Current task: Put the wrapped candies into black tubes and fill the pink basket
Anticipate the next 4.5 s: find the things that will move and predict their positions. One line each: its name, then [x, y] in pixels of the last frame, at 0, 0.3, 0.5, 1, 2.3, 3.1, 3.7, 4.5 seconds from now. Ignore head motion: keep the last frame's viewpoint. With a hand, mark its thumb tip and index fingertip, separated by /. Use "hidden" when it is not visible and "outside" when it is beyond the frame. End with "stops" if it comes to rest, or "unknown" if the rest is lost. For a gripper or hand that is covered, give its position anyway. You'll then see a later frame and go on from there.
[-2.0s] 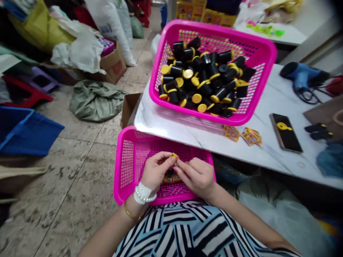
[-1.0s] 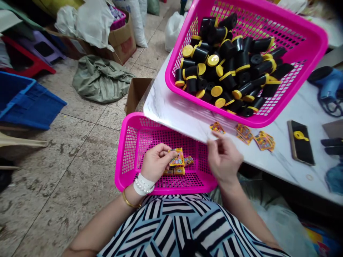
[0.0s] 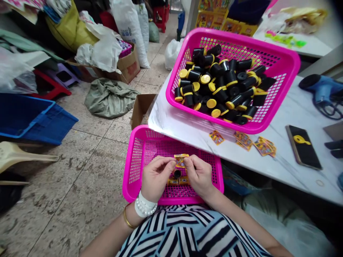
yellow printed wrapper sleeve: [181, 160] [181, 160] [182, 161] [179, 161] [175, 158] [179, 158] [177, 159] [178, 171]
black tube with yellow cap: hidden hidden hidden hidden [202, 155] [190, 157] [188, 160] [184, 173]
left hand: [174, 162]/[175, 162] [175, 162]/[174, 162] [177, 165]/[176, 166] [176, 165]/[172, 160] [172, 159]/[172, 158] [178, 160]/[177, 160] [174, 157]/[172, 160] [181, 175]/[182, 162]
right hand: [185, 160]/[188, 171] [186, 161]/[189, 173] [186, 162]/[188, 173] [184, 163]/[180, 167] [205, 156]/[202, 143] [190, 163]/[192, 154] [187, 164]/[191, 158] [185, 186]/[187, 170]

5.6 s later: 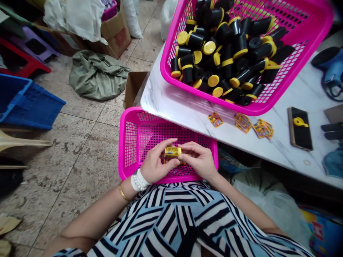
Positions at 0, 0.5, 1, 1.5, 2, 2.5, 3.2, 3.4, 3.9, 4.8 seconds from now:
yellow printed wrapper sleeve: [171, 152] [172, 154] [171, 154] [173, 151] [171, 151] [170, 152] [172, 154] [174, 155] [175, 160] [177, 146]
black tube with yellow cap: [174, 152] [175, 155] [177, 157] [175, 154] [173, 152] [172, 152] [174, 156] [177, 156] [177, 161] [177, 148]
left hand: [178, 159]/[178, 144] [176, 155]/[177, 152] [179, 150]/[178, 160] [171, 145]/[176, 156] [176, 152]/[172, 148] [173, 153]/[172, 149] [174, 146]/[172, 156] [174, 148]/[175, 159] [177, 150]/[176, 161] [175, 159]/[180, 154]
right hand: [180, 156]/[180, 148] [182, 152]/[178, 148] [181, 161]/[180, 154] [180, 153]/[178, 150] [178, 156]/[179, 150] [177, 157]/[179, 151] [178, 158]/[175, 151] [182, 157]/[180, 153] [181, 165]/[179, 160] [182, 156]/[181, 154]

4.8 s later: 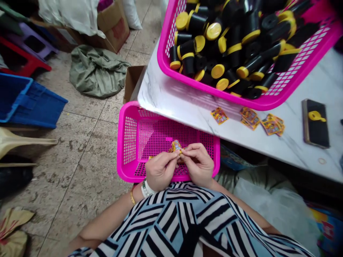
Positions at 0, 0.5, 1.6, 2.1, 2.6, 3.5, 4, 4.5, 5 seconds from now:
yellow printed wrapper sleeve: [219, 116] [216, 112] hidden hidden hidden [218, 121] [190, 149] [185, 144] [185, 143]
left hand: [175, 159]/[180, 154] [179, 153]/[178, 144] [182, 133]/[182, 132] [225, 92]/[218, 98] [212, 88]/[210, 95] [211, 89]/[213, 98] [189, 147]/[185, 154] [174, 143]/[176, 145] [176, 144]/[174, 147]
right hand: [183, 156]/[181, 155] [216, 115]/[216, 117] [215, 117]/[214, 113] [233, 113]/[231, 117] [230, 105]/[235, 114] [222, 126]/[220, 126] [199, 146]/[195, 138] [189, 141]/[191, 153] [189, 142]/[191, 154]

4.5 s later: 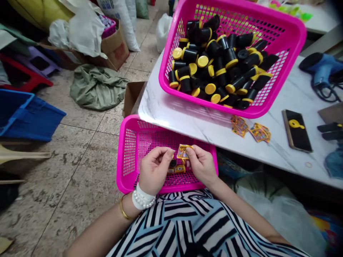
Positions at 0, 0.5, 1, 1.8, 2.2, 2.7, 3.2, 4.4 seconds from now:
yellow printed wrapper sleeve: [184, 151] [183, 150] [180, 150] [184, 149] [176, 146] [176, 145] [177, 144] [174, 143]
black tube with yellow cap: [217, 96] [217, 96] [217, 96] [217, 96] [217, 96] hidden hidden [186, 140]
left hand: [173, 151]/[175, 153] [175, 152]/[173, 154] [176, 154]/[174, 150] [177, 151]/[177, 152] [176, 150]/[176, 149] [176, 147]/[175, 149] [175, 145]/[176, 144] [173, 144]/[173, 144]
right hand: [187, 149]/[189, 160] [187, 149]/[190, 161] [183, 153]/[179, 155] [186, 149]/[184, 157] [182, 147]/[182, 156] [213, 94]/[222, 88] [208, 98]/[214, 93] [188, 143]/[187, 135]

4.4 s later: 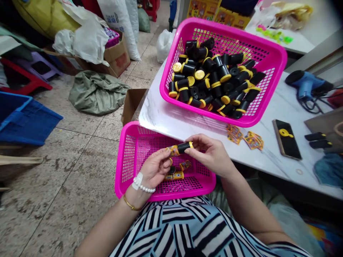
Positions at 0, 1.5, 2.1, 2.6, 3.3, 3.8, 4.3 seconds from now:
yellow printed wrapper sleeve: [174, 150] [172, 162] [174, 163] [177, 162] [175, 161] [172, 157] hidden
yellow printed wrapper sleeve: hidden hidden hidden hidden hidden [215, 132] [204, 146]
black tube with yellow cap: [185, 147] [178, 163] [178, 163] [180, 162] [178, 164] [174, 158] hidden
left hand: [172, 151]/[172, 151] [181, 166]/[179, 158] [183, 164]/[182, 160] [183, 165]/[179, 160] [181, 158]/[175, 164] [179, 156]/[172, 150] [196, 156]/[191, 155]
right hand: [187, 150]/[186, 143] [178, 173]/[178, 160] [183, 171]/[181, 159] [181, 170]/[181, 161] [201, 158]/[199, 153] [212, 140]/[218, 131] [203, 153]/[200, 151]

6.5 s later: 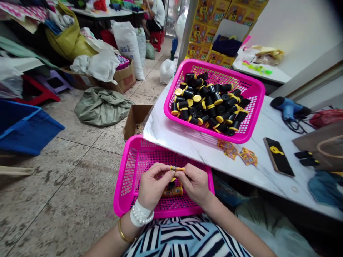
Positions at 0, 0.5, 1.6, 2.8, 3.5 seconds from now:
yellow printed wrapper sleeve: [177, 169] [169, 168] [177, 173] [174, 163] [174, 166]
black tube with yellow cap: hidden hidden hidden [195, 155] [183, 166]
left hand: [172, 171]/[172, 171] [164, 172]/[164, 171] [175, 169]/[175, 176] [173, 162]/[174, 163] [172, 162]/[171, 165]
right hand: [178, 173]/[182, 183] [173, 169]/[172, 177] [190, 113]/[190, 108] [193, 159]/[193, 147] [181, 171]/[184, 162]

